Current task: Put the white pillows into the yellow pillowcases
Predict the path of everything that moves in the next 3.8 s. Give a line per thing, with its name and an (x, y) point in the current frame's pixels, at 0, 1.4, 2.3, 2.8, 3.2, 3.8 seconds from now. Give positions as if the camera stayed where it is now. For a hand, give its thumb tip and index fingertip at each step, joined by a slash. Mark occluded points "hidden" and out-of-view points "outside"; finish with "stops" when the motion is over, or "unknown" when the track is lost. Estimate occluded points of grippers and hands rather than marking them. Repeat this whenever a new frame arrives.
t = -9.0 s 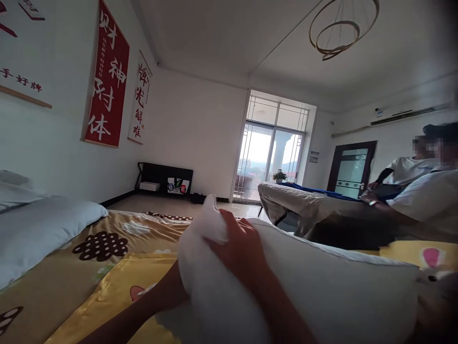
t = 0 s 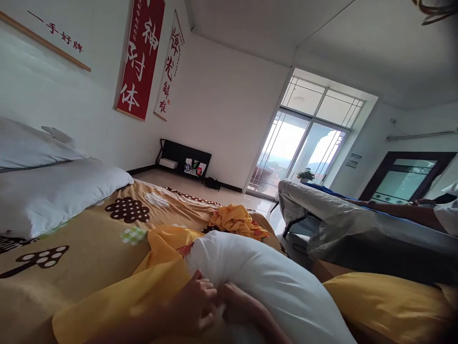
white pillow: (265, 287) (270, 301) (268, 298) (267, 297) (264, 298) (264, 283)
yellow pillowcase with cartoon print: (147, 287) (156, 308) (157, 300) (158, 297) (154, 291) (146, 285)
left hand: (210, 315)/(211, 311) (212, 276)/(201, 286) unknown
right hand: (222, 314)/(215, 313) outside/(227, 318) (212, 266)/(210, 261) (207, 264)/(204, 259) (231, 269)/(232, 255) (222, 252)/(218, 252)

